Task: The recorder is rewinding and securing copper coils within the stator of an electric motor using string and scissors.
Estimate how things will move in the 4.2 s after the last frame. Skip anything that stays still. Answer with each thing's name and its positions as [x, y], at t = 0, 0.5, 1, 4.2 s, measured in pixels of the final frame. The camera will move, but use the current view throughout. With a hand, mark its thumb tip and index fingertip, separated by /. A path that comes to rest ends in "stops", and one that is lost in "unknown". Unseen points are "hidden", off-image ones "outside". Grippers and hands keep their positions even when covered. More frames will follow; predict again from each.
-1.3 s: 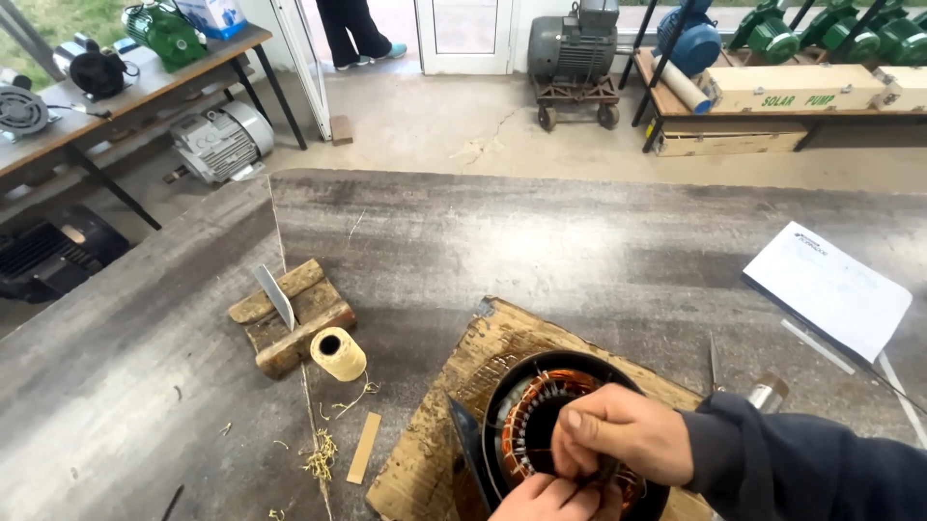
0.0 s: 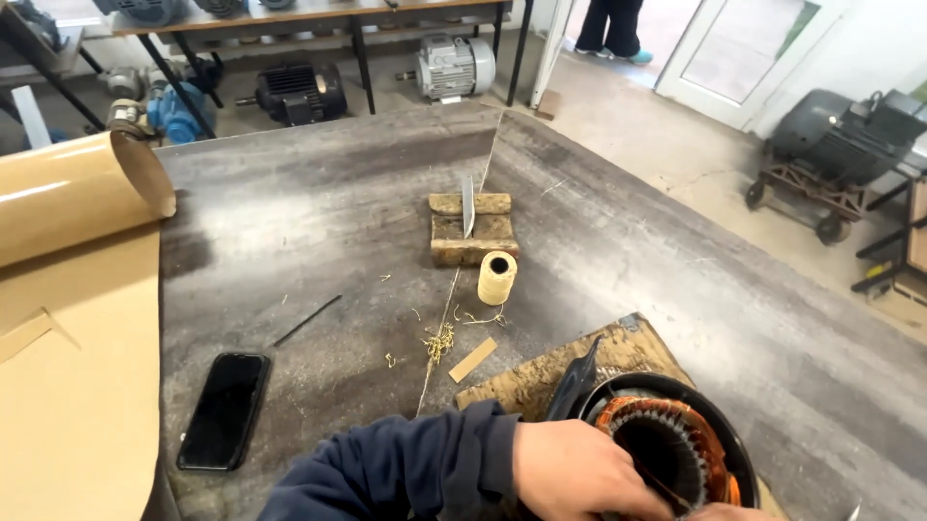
motor stator with copper coils in black housing: [659, 452] [642, 459] [678, 501] [686, 517]
left hand: outside/[663, 516] outside outside outside

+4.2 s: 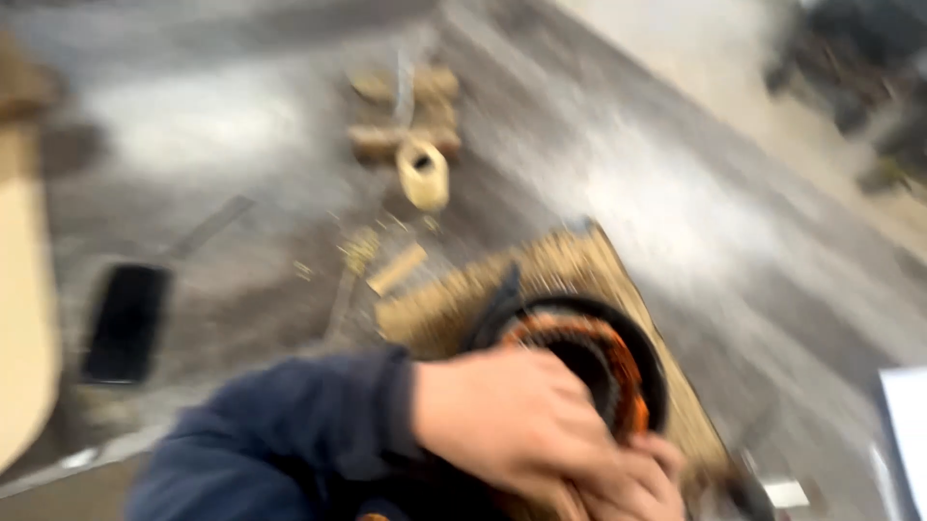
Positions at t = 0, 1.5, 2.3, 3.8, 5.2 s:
motor stator with copper coils in black housing: [568, 379] [547, 318] [546, 317] [539, 323] [556, 352]
length of cream lacing string: hidden [529, 477] [529, 456] [552, 371] [622, 494]
left hand: [565, 494]/[610, 460] [543, 401]/[541, 393] [537, 407]/[544, 391] [544, 405]/[545, 391] [569, 447]/[575, 433]

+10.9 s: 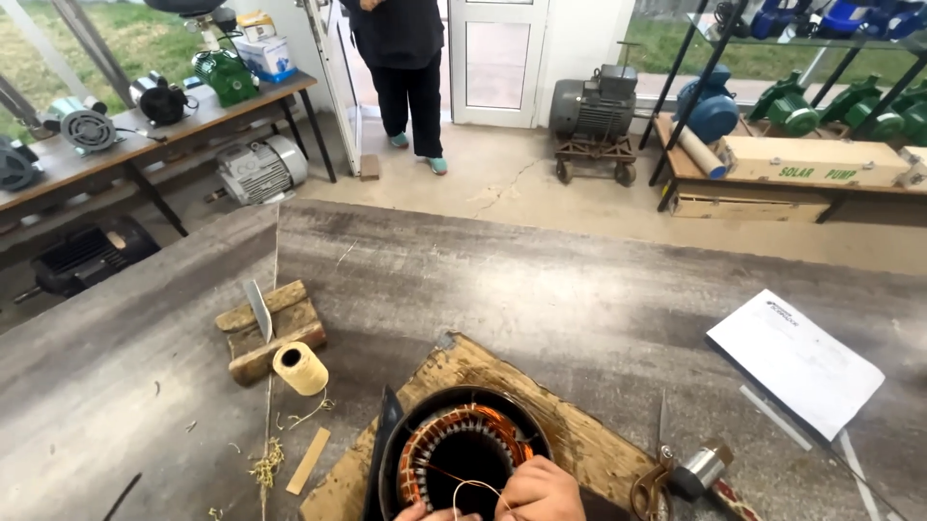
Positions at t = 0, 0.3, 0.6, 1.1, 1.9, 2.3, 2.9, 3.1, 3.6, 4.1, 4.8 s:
length of cream lacing string: [475, 485] [474, 495] [477, 514] outside outside outside outside outside outside outside outside
right hand: [494, 500]/[503, 518] outside outside outside outside outside outside outside outside/[487, 511] outside/[520, 512] [492, 518]/[504, 515]

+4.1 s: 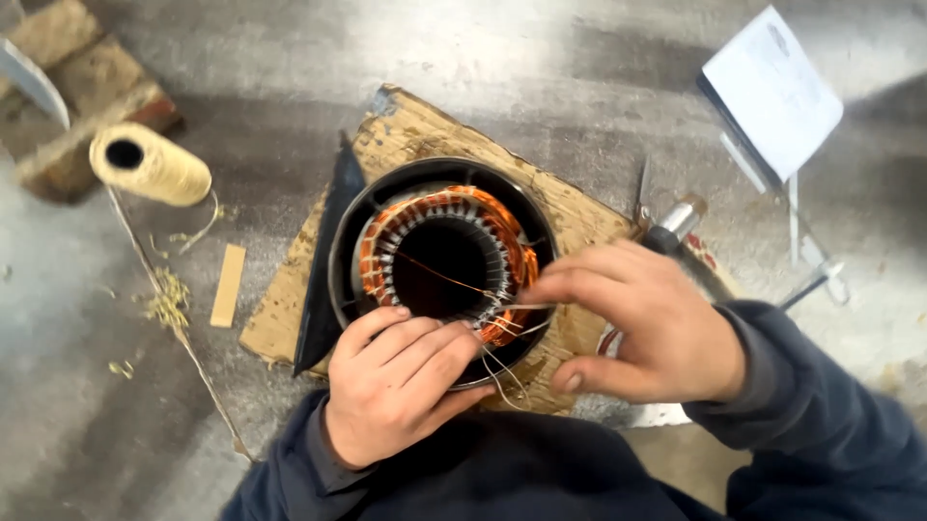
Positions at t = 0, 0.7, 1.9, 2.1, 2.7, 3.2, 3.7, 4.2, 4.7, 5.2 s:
length of cream lacing string: [507, 382] [510, 390] [529, 331] [542, 378] [547, 382] [494, 328] [489, 344] [498, 342] [504, 349] [502, 363]
left hand: [488, 378]/[475, 335] [484, 368]/[467, 328] [488, 376]/[468, 341] [485, 372]/[468, 331] [502, 367]/[476, 317] [486, 342]/[465, 303] [489, 345]/[461, 312] [502, 353]/[465, 326] [503, 359]/[466, 326] [497, 359]/[471, 321]
right hand: [555, 383]/[534, 293] [490, 299]/[501, 293] [516, 311]/[498, 362] [506, 329]/[526, 364] [527, 342]/[529, 382] [496, 401]/[512, 404] [484, 444]/[506, 425] [479, 450]/[512, 433] [488, 450]/[511, 447] outside/[521, 490]

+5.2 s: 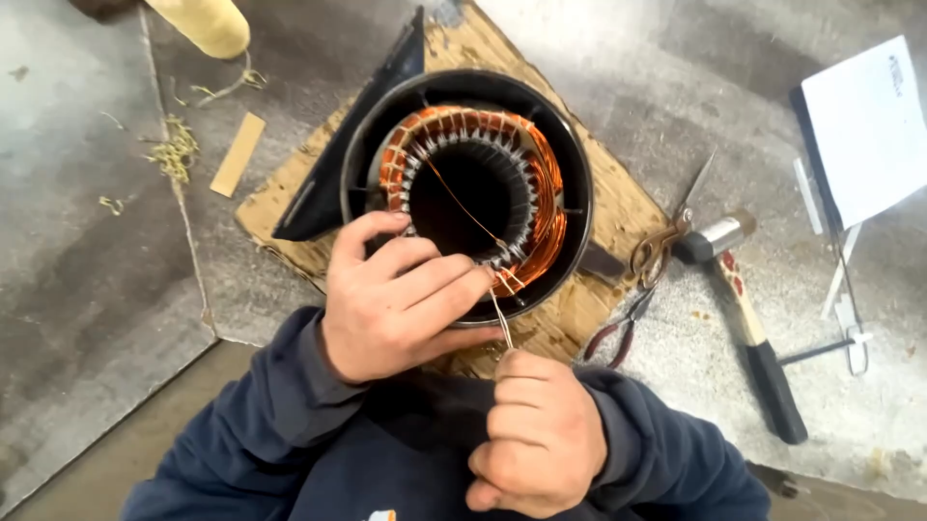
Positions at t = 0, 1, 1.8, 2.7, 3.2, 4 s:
motor stator with copper coils in black housing: [468, 198] [449, 188] [458, 188] [455, 190] [443, 183] [437, 182]
length of cream lacing string: [503, 324] [529, 354] [542, 359] [541, 382] [558, 360] [489, 279]
left hand: [498, 319]/[484, 272] [484, 314]/[468, 271] [487, 314]/[475, 269] [477, 304]/[474, 278] [477, 303]/[466, 275] [438, 306]/[446, 278]
right hand: [460, 489]/[486, 454] [504, 292]/[494, 267] [545, 296]/[497, 263] [511, 300]/[515, 281] [498, 296]/[485, 220] [501, 249]/[494, 228]

